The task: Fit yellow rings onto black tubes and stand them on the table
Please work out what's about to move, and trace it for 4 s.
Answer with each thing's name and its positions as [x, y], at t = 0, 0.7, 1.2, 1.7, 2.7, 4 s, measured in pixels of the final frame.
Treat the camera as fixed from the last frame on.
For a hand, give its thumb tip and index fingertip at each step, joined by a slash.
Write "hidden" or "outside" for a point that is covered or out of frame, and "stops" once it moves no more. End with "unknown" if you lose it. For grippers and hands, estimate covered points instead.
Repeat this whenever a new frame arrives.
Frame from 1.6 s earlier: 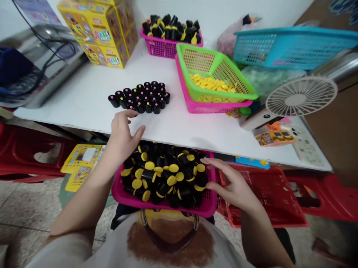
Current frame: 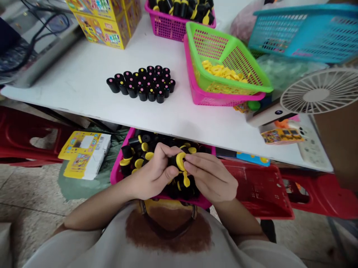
black tube with pink tip: [175, 161] [180, 177] [193, 194] [192, 179] hidden hidden
yellow ring with cap: [182, 164] [181, 182] [194, 192] [194, 173] hidden hidden
black tube with pink tip: [143, 94] [143, 94] [143, 94] [143, 94] [143, 101] [174, 176]
left hand: [176, 170]/[176, 161] [181, 168]/[187, 169] [195, 205]/[192, 188] [190, 192]/[192, 185] [146, 101]/[142, 101] [183, 187]/[174, 169]
right hand: [190, 170]/[187, 163] [185, 191]/[183, 183] [200, 212]/[204, 176] [191, 176]/[190, 161] [212, 84]/[212, 80] [184, 175]/[181, 172]

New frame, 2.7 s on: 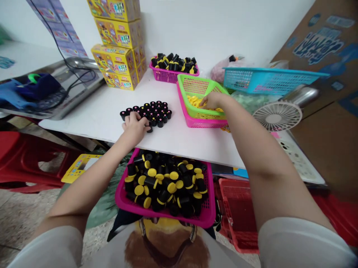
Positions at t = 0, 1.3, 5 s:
black tube with pink tip: [148, 126] [172, 186] hidden
left hand: [150, 126]/[147, 126] [180, 195]/[172, 179] unknown
right hand: [202, 111]/[201, 108] [181, 184]/[178, 182] [213, 167]/[217, 160]

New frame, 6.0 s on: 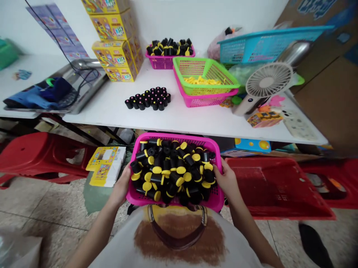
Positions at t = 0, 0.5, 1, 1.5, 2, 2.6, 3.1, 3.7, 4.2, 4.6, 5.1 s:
pink basket of capped tubes: [176, 173] [175, 165] [175, 160] [170, 149] stops
black tube with pink tip: [161, 106] [161, 106] [161, 106] [161, 106] [160, 105] [173, 116] [171, 130] [174, 152] [180, 156] [179, 153] [179, 151]
yellow ring with cap: hidden hidden hidden hidden hidden [203, 64] [176, 128] [176, 152] [181, 153] [179, 146] [184, 150]
left hand: [130, 165]/[135, 158] [134, 161]/[136, 155] [136, 156]/[139, 155] [133, 126]/[132, 122] [163, 109]/[161, 103] [176, 121]/[175, 115] [180, 132]/[175, 130] [172, 140]/[176, 139] [178, 144]/[180, 143] [172, 136]/[181, 141] [180, 148]/[183, 146]
right hand: [213, 164]/[212, 156] [214, 156]/[214, 151] [213, 152]/[212, 152] [229, 110]/[233, 101] [190, 73]/[196, 85] [196, 72]/[198, 73] [185, 136]/[173, 125] [181, 157]/[173, 144] [184, 158]/[178, 144] [181, 157]/[177, 140] [185, 158]/[182, 147]

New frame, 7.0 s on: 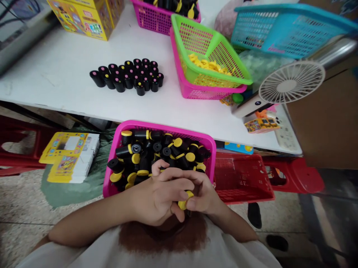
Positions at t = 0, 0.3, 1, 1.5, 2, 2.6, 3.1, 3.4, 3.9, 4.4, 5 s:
black tube with yellow tip: [140, 89] [140, 89] [138, 90] [160, 111] [152, 126] [153, 149] [157, 155] [158, 165] [168, 173] [187, 205] hidden
yellow ring with cap: hidden hidden hidden hidden [217, 47] [159, 148] [161, 153] [162, 156] [173, 172] [188, 208] hidden
yellow ring with cap: hidden hidden hidden hidden hidden [169, 141] [188, 147] [189, 154] [193, 168] [200, 194] [228, 124]
left hand: [189, 206]/[188, 214] [157, 132]/[158, 116] [140, 89]/[139, 90] [163, 118]/[160, 108] [166, 133]/[151, 123] [152, 152]/[160, 147] [156, 152]/[155, 140] [156, 152]/[161, 142] [170, 177]/[168, 156] [193, 215]/[191, 212] [169, 134]/[173, 120]
right hand: [184, 211]/[177, 174] [197, 156]/[210, 129] [198, 76]/[198, 74] [206, 78]/[205, 76] [219, 36]/[224, 38] [171, 166]/[153, 170] [182, 162]/[172, 139] [166, 167]/[157, 152] [177, 182]/[170, 173] [186, 212]/[177, 189] [220, 126]/[230, 102]

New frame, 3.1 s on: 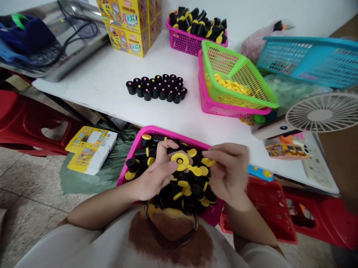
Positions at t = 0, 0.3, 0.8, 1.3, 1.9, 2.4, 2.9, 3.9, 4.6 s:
black tube with yellow tip: [178, 164] [179, 173] [188, 184] [198, 221] hidden hidden hidden hidden hidden
yellow ring with cap: [181, 162] [182, 165] [191, 183] [198, 225] hidden hidden hidden hidden hidden
black tube with pink tip: [131, 88] [131, 88] [131, 88] [131, 88] [131, 88] [130, 87] [171, 161] [183, 194] [190, 212]
yellow ring with cap: [208, 161] [209, 168] [212, 183] [212, 213] [253, 145] [221, 158] [182, 163] [185, 189] [188, 218]
left hand: [178, 160]/[176, 149] [179, 160]/[181, 151] [188, 187]/[187, 166] [203, 234]/[201, 230] [187, 144]/[192, 131] [133, 95]/[125, 78] [178, 170]/[172, 158] [179, 173]/[191, 171] [194, 225]/[193, 222]
right hand: [200, 175]/[194, 151] [182, 176]/[179, 161] [193, 194]/[189, 184] [196, 228]/[187, 201] [244, 146]/[257, 124] [222, 152]/[225, 144] [190, 160]/[193, 159] [185, 197]/[190, 180] [190, 220]/[182, 190]

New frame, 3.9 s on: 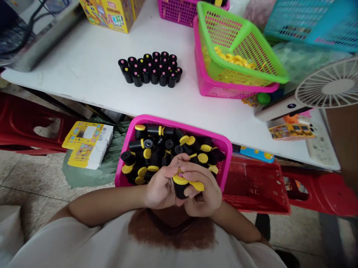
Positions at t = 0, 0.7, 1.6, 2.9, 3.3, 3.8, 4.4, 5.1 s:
black tube with pink tip: [181, 187] [191, 204] hidden hidden hidden hidden hidden hidden
yellow ring with cap: [183, 180] [188, 209] hidden hidden hidden hidden hidden hidden
black tube with yellow tip: [128, 74] [128, 74] [126, 74] [139, 105] [157, 141] [174, 158] [192, 195] hidden
yellow ring with cap: hidden hidden hidden [191, 100] [166, 142] [170, 152] [194, 193] hidden
black tube with pink tip: [137, 79] [137, 79] [137, 79] [149, 98] stops
left hand: [177, 164]/[189, 161] [195, 215]/[194, 212] [143, 80]/[121, 59] [150, 112]/[138, 103] [166, 150]/[165, 136] [172, 136]/[174, 134] [198, 209]/[201, 193] [137, 105]/[124, 90]
right hand: [184, 188]/[187, 172] [190, 211]/[181, 181] [220, 63]/[216, 56] [194, 96]/[193, 88] [162, 139]/[158, 131] [178, 159]/[169, 148] [195, 206]/[188, 165] [232, 131]/[247, 103]

